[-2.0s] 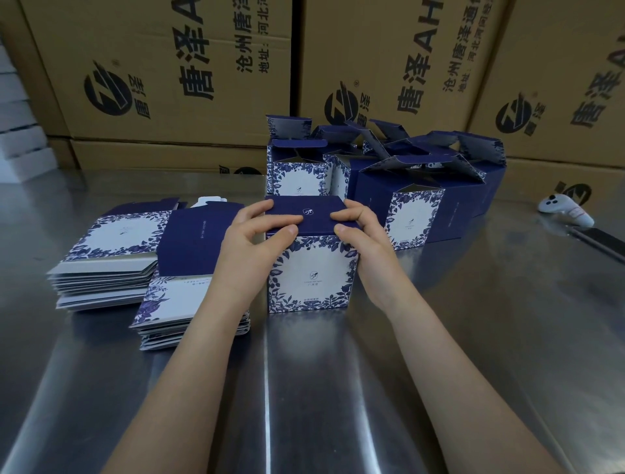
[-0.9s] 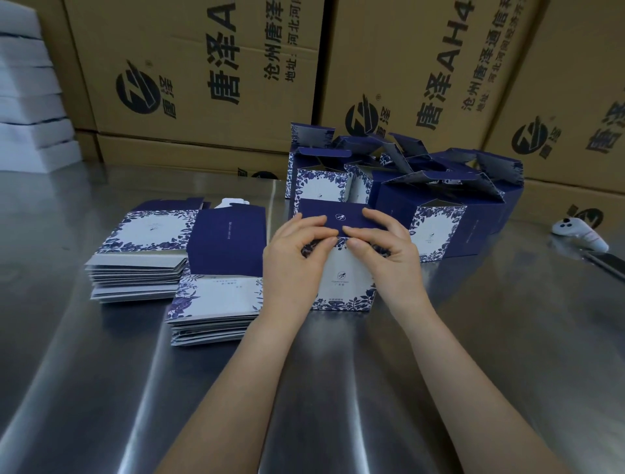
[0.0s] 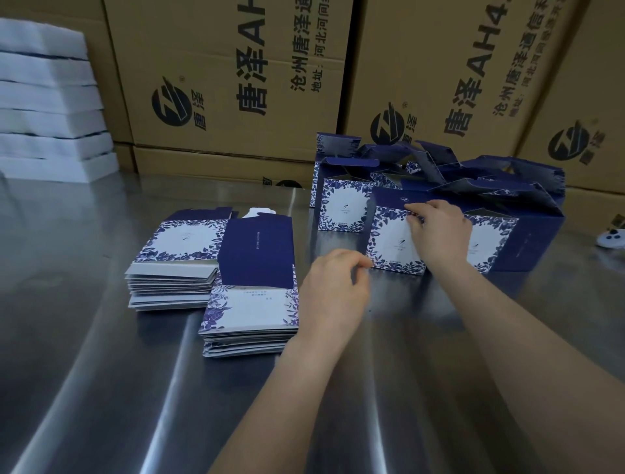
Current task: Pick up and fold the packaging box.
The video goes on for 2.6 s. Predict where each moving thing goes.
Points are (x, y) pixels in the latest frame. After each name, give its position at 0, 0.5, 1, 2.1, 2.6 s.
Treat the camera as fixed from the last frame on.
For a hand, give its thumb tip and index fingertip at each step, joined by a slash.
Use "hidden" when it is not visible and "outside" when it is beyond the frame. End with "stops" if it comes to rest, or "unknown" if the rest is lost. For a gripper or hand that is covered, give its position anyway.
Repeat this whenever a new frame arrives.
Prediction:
navy floral packaging box: (398, 233) (416, 232) (432, 229) stops
navy floral packaging box: (225, 257) (225, 257) (225, 257) (269, 266) (293, 256)
left hand: (358, 266)/(372, 262) (355, 268)/(367, 265) (315, 260)/(301, 237) (341, 288)/(332, 271) (374, 272)/(356, 256)
right hand: (412, 213)/(409, 203) (459, 225)/(448, 208) (392, 263)/(379, 230) (348, 266)/(327, 272) (358, 281)/(344, 260)

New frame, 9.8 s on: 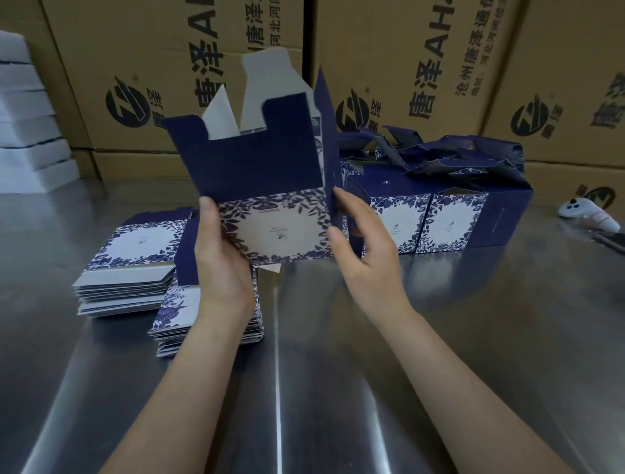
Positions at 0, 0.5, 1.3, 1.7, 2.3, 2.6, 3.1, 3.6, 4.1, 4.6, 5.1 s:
navy floral packaging box: (269, 186) (310, 191) (325, 195) (319, 198) (317, 202) (316, 206) (315, 208) (315, 208) (318, 210) (323, 209) (328, 216)
left hand: (208, 198)/(228, 173) (259, 207)/(256, 178) (275, 214)/(282, 177) (274, 215)/(273, 180) (278, 225)/(266, 197) (275, 230)/(270, 197) (277, 227)/(258, 187) (273, 221)/(258, 188) (273, 229)/(257, 186) (275, 233)/(267, 179) (281, 240)/(291, 193)
right hand: (332, 229)/(336, 190) (368, 207)/(373, 170) (380, 208)/(378, 177) (376, 207)/(374, 178) (369, 211)/(375, 183) (369, 217)/(368, 196) (355, 216)/(375, 190) (356, 214)/(360, 189) (354, 218)/(366, 193) (355, 229)/(377, 157) (362, 211)/(365, 165)

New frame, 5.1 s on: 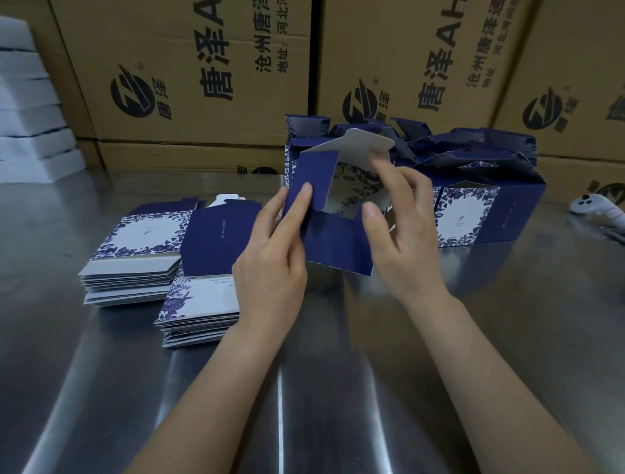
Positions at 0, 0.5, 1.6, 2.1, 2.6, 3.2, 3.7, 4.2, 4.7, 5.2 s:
navy floral packaging box: (337, 207) (336, 215) (326, 231) (324, 240) (321, 249) (327, 231) (333, 226) (332, 229) (333, 236) (332, 239)
left hand: (289, 231)/(300, 183) (304, 222)/(311, 194) (281, 205)/(276, 194) (273, 206)/(271, 197) (264, 201)/(276, 213) (282, 214)/(273, 189) (287, 220)/(279, 183) (287, 222)/(271, 166) (294, 227)/(294, 182) (304, 229)/(299, 195)
right hand: (373, 202)/(377, 155) (397, 202)/(377, 155) (367, 201)/(377, 175) (366, 205)/(374, 180) (366, 206)/(370, 187) (375, 207)/(378, 176) (375, 212)/(379, 175) (374, 215)/(377, 159) (372, 211)/(365, 178) (368, 212)/(358, 192)

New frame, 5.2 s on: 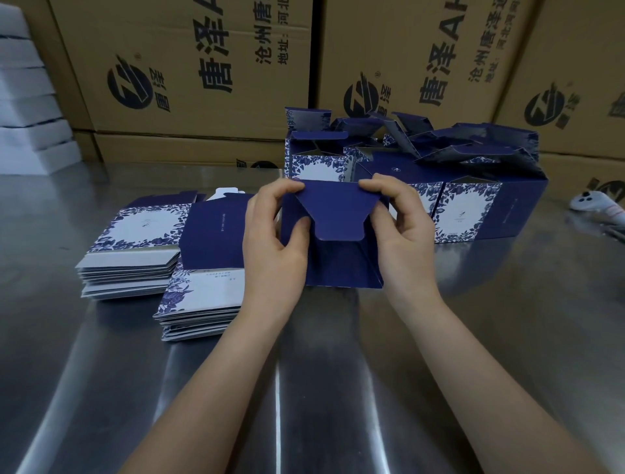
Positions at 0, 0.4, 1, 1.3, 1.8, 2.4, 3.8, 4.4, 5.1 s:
navy floral packaging box: (334, 233) (330, 230) (332, 232) (331, 232) (329, 234) (329, 234) (331, 218) (345, 208) (335, 197)
left hand: (305, 222)/(301, 188) (304, 221)/(309, 191) (314, 228)/(285, 169) (315, 230)/(291, 182) (314, 230)/(292, 185) (311, 228)/(287, 178) (313, 226)/(327, 175) (291, 222)/(283, 171) (296, 208)/(324, 199)
right hand: (371, 205)/(361, 185) (339, 227)/(347, 183) (335, 237)/(355, 176) (336, 235)/(359, 184) (336, 235)/(357, 189) (335, 234)/(355, 186) (334, 218)/(360, 183) (382, 188)/(385, 185) (419, 189)/(384, 186)

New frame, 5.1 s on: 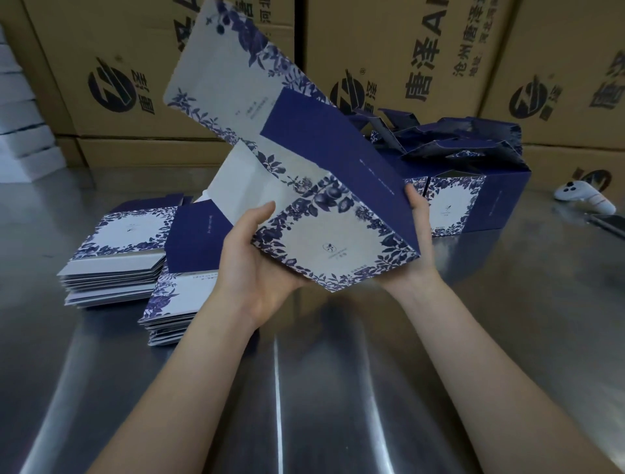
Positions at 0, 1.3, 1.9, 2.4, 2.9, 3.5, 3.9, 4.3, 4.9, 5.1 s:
navy floral packaging box: (317, 195) (331, 196) (332, 202) (333, 208) (330, 213) (331, 207) (330, 205) (323, 209) (327, 206) (321, 207)
left hand: (278, 208)/(306, 197) (286, 227)/(272, 187) (291, 250)/(270, 197) (284, 256)/(274, 207) (278, 256)/(266, 208) (277, 254)/(267, 207) (279, 252)/(269, 209) (273, 254)/(263, 210) stops
right hand: (402, 184)/(367, 182) (352, 213)/(330, 206) (313, 225)/(319, 222) (290, 248)/(297, 245) (284, 244)/(287, 247) (281, 241)/(284, 245) (279, 251)/(282, 252) (281, 239)/(291, 251) (277, 250)/(290, 257) (291, 236)/(292, 248)

